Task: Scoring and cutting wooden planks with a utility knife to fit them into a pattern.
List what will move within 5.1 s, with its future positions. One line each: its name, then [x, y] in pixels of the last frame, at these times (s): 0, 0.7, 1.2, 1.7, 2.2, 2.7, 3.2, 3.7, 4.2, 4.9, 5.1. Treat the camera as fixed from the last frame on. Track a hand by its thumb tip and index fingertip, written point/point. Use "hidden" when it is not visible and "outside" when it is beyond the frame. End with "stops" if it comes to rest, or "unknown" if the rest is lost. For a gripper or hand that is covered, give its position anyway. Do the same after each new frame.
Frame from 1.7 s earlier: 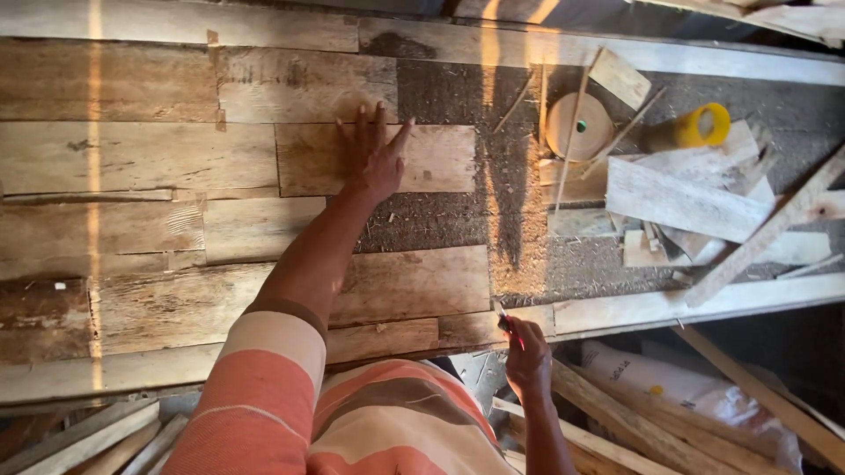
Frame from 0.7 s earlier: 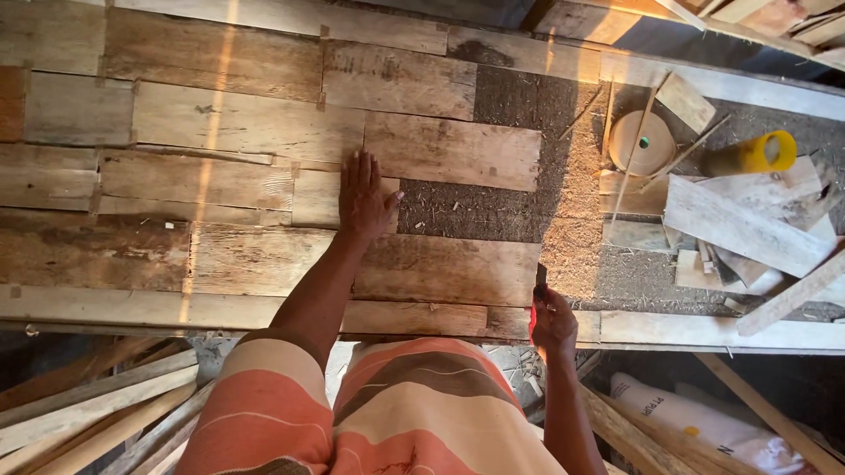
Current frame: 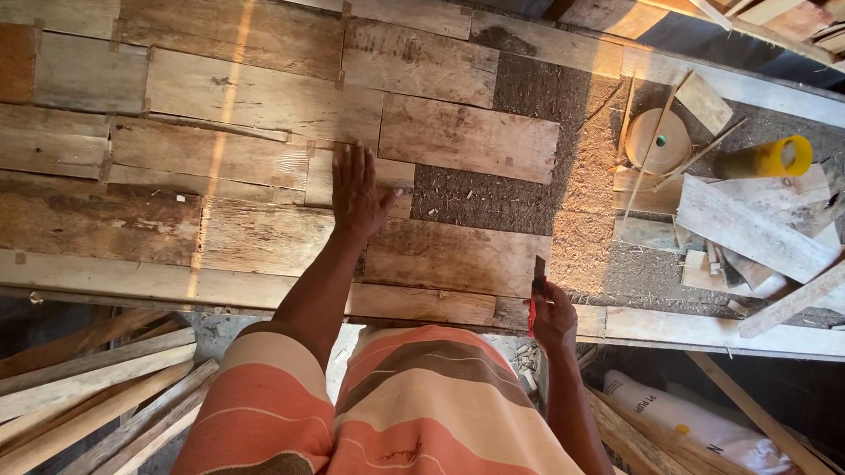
red utility knife: [536, 289] [530, 288] [546, 292] [560, 289] [588, 295] [601, 239] [601, 221] [597, 228] [596, 232] [589, 211] [589, 202]
long thin wooden stick: [650, 150] [650, 150] [650, 150] [650, 150] [650, 150] [650, 150] [639, 170] [607, 161] [597, 162] [572, 155] [572, 155]
roll of brown paper tape: [659, 141] [659, 141] [659, 141] [659, 141] [659, 141] [659, 141] [635, 134] [609, 133] [593, 129] stops
left hand: [400, 187]/[365, 146] [402, 193]/[368, 148] [390, 173]/[369, 146] [539, 171]/[534, 157] [587, 167]/[589, 170] [599, 203]/[604, 199] [606, 229]/[615, 202] [587, 191]/[590, 184] [595, 201]/[591, 192] [607, 196]/[612, 192] [614, 202]/[621, 190]
right hand: [537, 296]/[538, 282] [532, 298]/[531, 284] [551, 293]/[551, 284] [589, 290]/[585, 282] [638, 304]/[632, 300] [664, 250]/[658, 243] [668, 233]/[658, 228] [663, 238]/[654, 234] [663, 243]/[653, 239] [657, 223]/[650, 224] [662, 211]/[655, 200]

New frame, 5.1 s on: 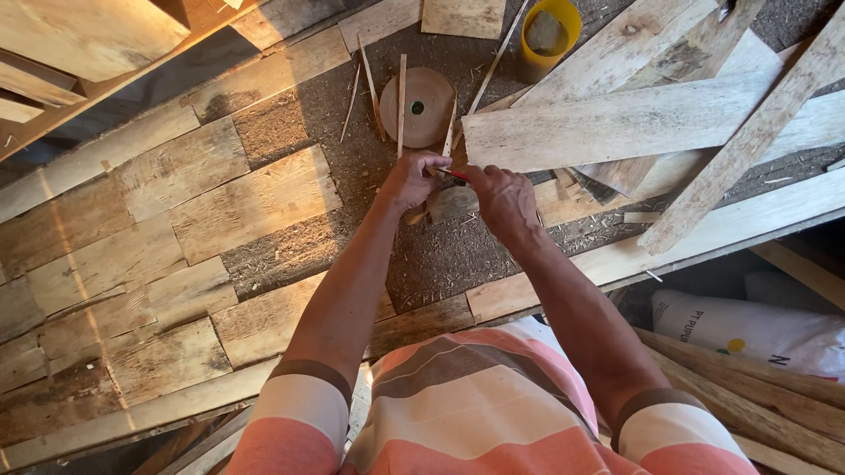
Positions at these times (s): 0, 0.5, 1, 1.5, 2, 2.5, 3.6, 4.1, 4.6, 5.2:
red utility knife: [459, 177] [476, 179] [486, 205] [504, 218] [521, 230] stops
strip of brown paper tape: hidden hidden [446, 167] [463, 195] [482, 199] [486, 176] [543, 17] [600, 37] outside [584, 28]
left hand: [441, 183]/[449, 164] [440, 170]/[448, 154] [455, 170]/[430, 126] [466, 190]/[463, 187] [464, 199]/[465, 199] [488, 173]/[484, 170] [571, 32]/[499, 49] [576, 25]/[504, 49] [522, 10]/[515, 28] [556, 31]/[545, 40]
right hand: [482, 175]/[469, 166] [492, 187]/[484, 179] [491, 192]/[494, 176] [471, 196]/[465, 199] [483, 202]/[483, 210] [523, 207]/[517, 182] [580, 33]/[609, 11] [603, 42]/[626, 13] [652, 0]/outside [635, 12]/outside

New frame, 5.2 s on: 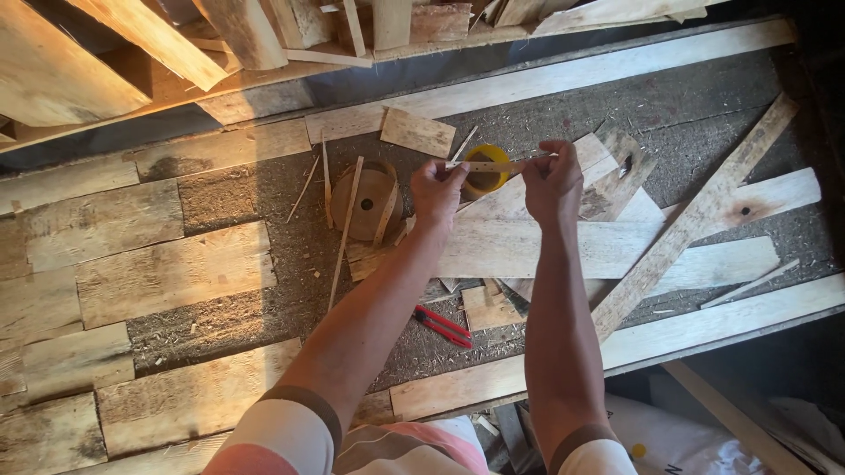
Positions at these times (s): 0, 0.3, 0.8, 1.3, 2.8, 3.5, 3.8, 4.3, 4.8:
red utility knife: [441, 325] [441, 325] [441, 325] [441, 325] [158, 404] [163, 390] [165, 397] [173, 387] [177, 378]
strip of brown paper tape: [488, 166] [474, 162] [451, 171] [340, 238] [142, 447] [148, 432] [150, 433] [158, 426] [158, 422]
left hand: [466, 164]/[458, 169] [450, 165]/[446, 172] [448, 169]/[445, 182] [323, 235]/[317, 239] [136, 454]/[144, 448] [155, 435]/[160, 435] stops
right hand: [526, 161]/[544, 146] [474, 162]/[525, 156] [469, 159]/[507, 160] [477, 169]/[522, 161] [120, 451]/[123, 438] [134, 419]/[136, 410] [130, 423]/[131, 413] [143, 418]/[143, 404] [148, 409]/[152, 397]

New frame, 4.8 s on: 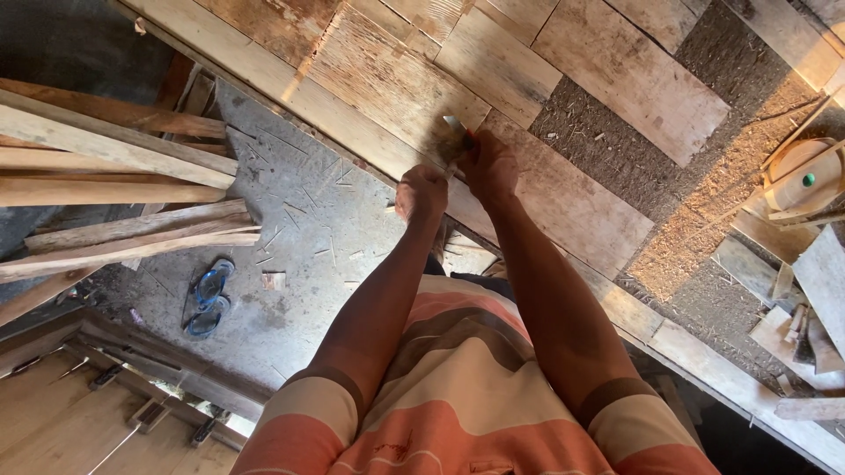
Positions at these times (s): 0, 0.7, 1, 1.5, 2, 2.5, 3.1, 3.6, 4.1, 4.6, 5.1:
red utility knife: [465, 137] [467, 136] [465, 136] [468, 143] [488, 144] [466, 185] [462, 183] [466, 190] [457, 201] [452, 211] [495, 170]
strip of brown paper tape: [452, 166] [449, 165] [449, 165] [450, 168] [450, 167] [436, 175] [438, 178] [434, 178] [418, 185] [444, 181] [474, 177]
left hand: [439, 179]/[441, 178] [440, 177]/[442, 177] [440, 178]/[441, 176] [441, 177]/[440, 176] [436, 177]/[432, 172] [423, 178]/[407, 166] [428, 176]/[407, 166] [421, 174]/[403, 166] [409, 172]/[393, 163] [408, 165]/[396, 154] [476, 182]/[461, 164]
right hand: [458, 149]/[472, 144] [450, 160]/[473, 147] [450, 159]/[474, 146] [456, 152]/[469, 145] [481, 156]/[495, 143] [473, 198]/[472, 178] [467, 194]/[464, 174] [476, 200]/[470, 182] [463, 207]/[453, 169] [465, 216]/[445, 186] [478, 183]/[479, 181]

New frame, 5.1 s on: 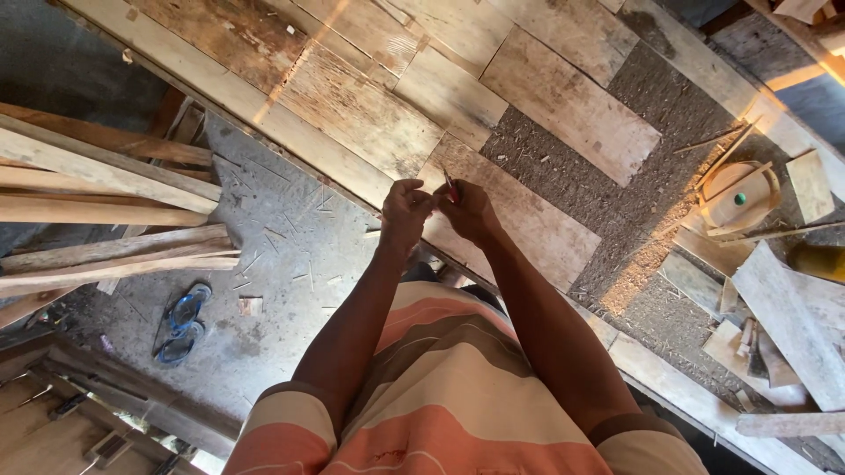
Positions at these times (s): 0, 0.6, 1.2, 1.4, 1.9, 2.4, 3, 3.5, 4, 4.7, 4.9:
red utility knife: [452, 189] [456, 163] [450, 122] [446, 123] [450, 122] [460, 114] [462, 118] [458, 118] [451, 151] [451, 155] [465, 156]
strip of brown paper tape: [433, 195] [435, 180] [436, 136] [436, 138] [440, 139] [443, 141] [442, 143] [442, 138] [428, 155] stops
left hand: [435, 200]/[423, 184] [440, 178]/[424, 172] [435, 146]/[434, 150] [433, 146]/[432, 152] [434, 147]/[427, 160] [428, 152]/[427, 164] [434, 151]/[430, 158] [431, 151]/[423, 164] [424, 156]/[418, 159] [421, 152]/[422, 154] [414, 146]/[417, 147]
right hand: [436, 201]/[438, 199] [442, 176]/[448, 182] [443, 123]/[450, 128] [441, 117]/[449, 126] [444, 124]/[453, 130] [450, 121]/[464, 119] [449, 127]/[465, 120] [448, 137]/[462, 117] [451, 153]/[452, 148] [454, 157]/[453, 156] [456, 160]/[464, 154]

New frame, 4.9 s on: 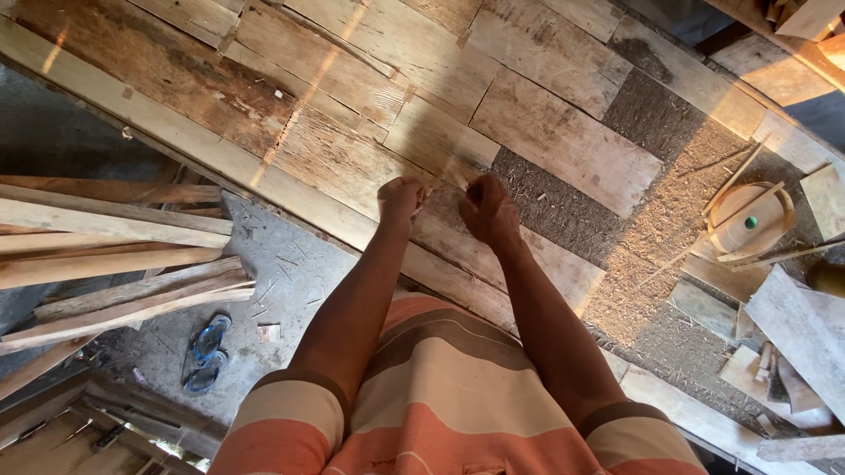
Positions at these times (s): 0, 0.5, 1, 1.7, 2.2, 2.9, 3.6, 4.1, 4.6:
red utility knife: [471, 193] [453, 179] [439, 169] [422, 126] [422, 119] [432, 110] [420, 120] [500, 169] [543, 227]
strip of brown paper tape: [430, 190] [429, 198] [424, 173] [408, 141] [410, 137] [414, 132] hidden hidden hidden
left hand: [420, 183]/[424, 185] [416, 183]/[420, 188] [422, 177]/[422, 180] [405, 147]/[405, 157] [400, 144]/[398, 153] [398, 143]/[399, 157] [391, 153]/[384, 146] [374, 106]/[369, 93] [402, 106]/[402, 67]
right hand: [463, 197]/[470, 190] [441, 180]/[459, 181] [427, 164]/[439, 172] [410, 128]/[416, 129] [413, 118]/[424, 130] [423, 112]/[427, 121] [417, 127]/[426, 122] [492, 172]/[508, 160] [535, 228]/[552, 220]

